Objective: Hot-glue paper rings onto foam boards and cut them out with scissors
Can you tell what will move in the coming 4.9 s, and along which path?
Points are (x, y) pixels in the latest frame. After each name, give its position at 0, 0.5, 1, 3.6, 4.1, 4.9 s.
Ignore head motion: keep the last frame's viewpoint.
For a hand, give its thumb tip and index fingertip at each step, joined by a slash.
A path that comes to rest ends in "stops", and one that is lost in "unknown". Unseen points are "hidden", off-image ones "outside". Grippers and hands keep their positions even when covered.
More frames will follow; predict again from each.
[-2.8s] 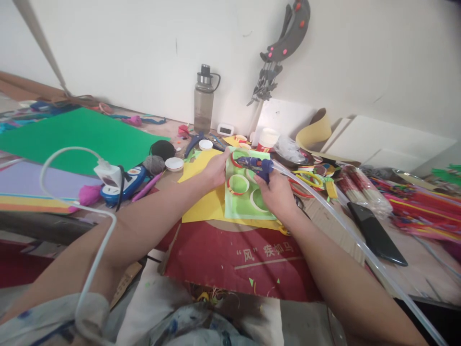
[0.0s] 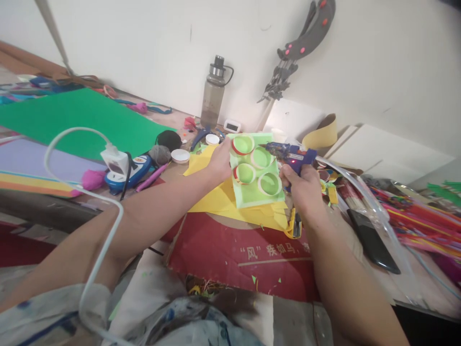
light green foam board with paper rings: (254, 170) (256, 168) (250, 172) (248, 181) (252, 185) (249, 170)
blue hot glue gun: hidden (288, 157) (273, 162) (283, 160) (282, 160) (270, 164)
left hand: (231, 135)/(243, 136) (230, 126)/(250, 132) (244, 133)/(256, 142) (224, 160)/(220, 156) (232, 158)/(227, 154) (236, 151)/(239, 152)

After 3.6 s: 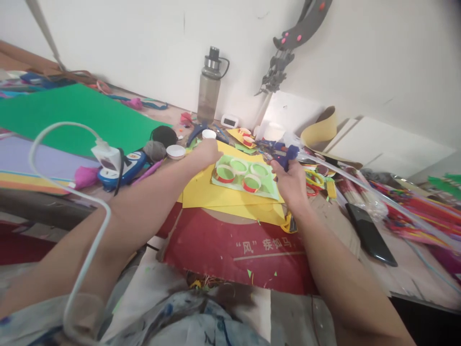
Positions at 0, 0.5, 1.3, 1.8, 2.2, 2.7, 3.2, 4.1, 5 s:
light green foam board with paper rings: (246, 177) (249, 181) (245, 165) (247, 166) (248, 163) (249, 151) (252, 157) stops
blue hot glue gun: (279, 154) (278, 154) (266, 159) (271, 156) (273, 156) (271, 158) (275, 155) (270, 156) (279, 154)
left hand: (220, 155)/(217, 152) (228, 154)/(224, 149) (232, 146)/(235, 147) (238, 147)/(246, 146) (237, 142)/(241, 145) (237, 131)/(240, 135) (239, 138)/(246, 140) (235, 135)/(242, 138) (240, 135)/(244, 140)
right hand: (271, 161)/(269, 158) (270, 161)/(269, 162) (263, 168)/(264, 163) (267, 165)/(269, 159) (270, 162)/(272, 160) (267, 167)/(269, 161) (267, 164)/(268, 161) (264, 166)/(266, 164) (275, 162)/(277, 158)

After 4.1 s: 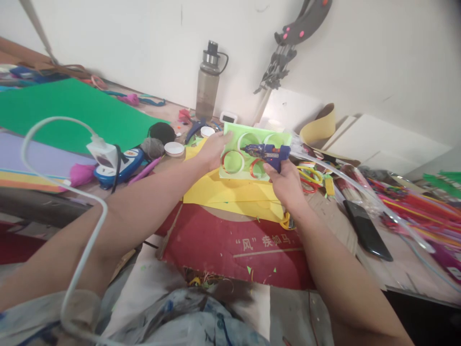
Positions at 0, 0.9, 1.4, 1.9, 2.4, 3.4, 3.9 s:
light green foam board with paper rings: (249, 153) (250, 154) (244, 149) (238, 145) (233, 142) hidden hidden
blue hot glue gun: (269, 154) (279, 152) (268, 155) (279, 149) (292, 146) (297, 147) (311, 152)
right hand: (264, 164)/(266, 161) (274, 160)/(277, 155) (263, 166)/(264, 158) (269, 157)/(271, 160) (280, 149)/(282, 153) (286, 151)/(287, 156) (297, 154)/(299, 163)

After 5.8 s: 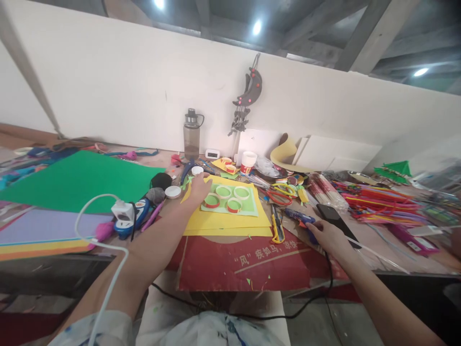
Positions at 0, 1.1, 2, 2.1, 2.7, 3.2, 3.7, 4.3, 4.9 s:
yellow foam piece with paper rings: (226, 165) hidden (230, 163) (231, 157) (214, 150) (217, 153) (241, 162) (235, 174) (231, 176)
right hand: (306, 224)/(311, 230) (320, 225)/(312, 230) (317, 227)/(310, 229) (317, 227)/(310, 229) (306, 230)/(305, 231) (285, 208)/(288, 201) (252, 173)/(256, 168) (246, 182)/(248, 176) (244, 181)/(246, 178)

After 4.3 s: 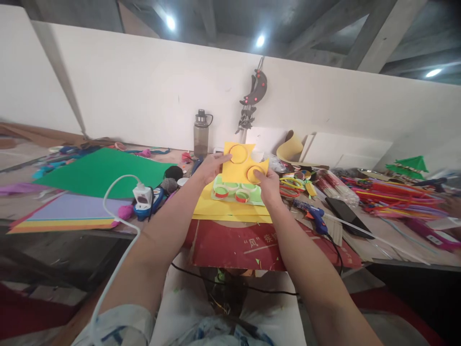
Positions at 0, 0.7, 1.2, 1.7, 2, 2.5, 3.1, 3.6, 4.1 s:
yellow foam piece with paper rings: (242, 164) (238, 166) (236, 164) stops
left hand: (236, 156)/(233, 157) (228, 150)/(227, 153) (225, 148)/(225, 151) (221, 146)/(227, 150) (223, 145)/(229, 149) (217, 141)/(228, 145) (218, 141)/(229, 145) (216, 139)/(228, 145) (214, 138)/(230, 143)

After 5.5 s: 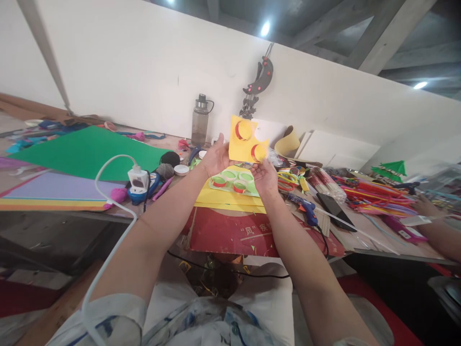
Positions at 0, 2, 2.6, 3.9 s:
blue hot glue gun: (307, 208) (317, 158) (256, 151) (253, 158)
yellow foam piece with paper rings: (246, 142) (218, 140) (217, 146) (223, 147)
left hand: (222, 129)/(242, 137) (224, 150)/(220, 147) (222, 154)/(221, 150) (226, 156)/(226, 151)
right hand: (262, 154)/(263, 160) (300, 174)/(309, 170) (247, 164)/(253, 159) (247, 170)/(249, 162)

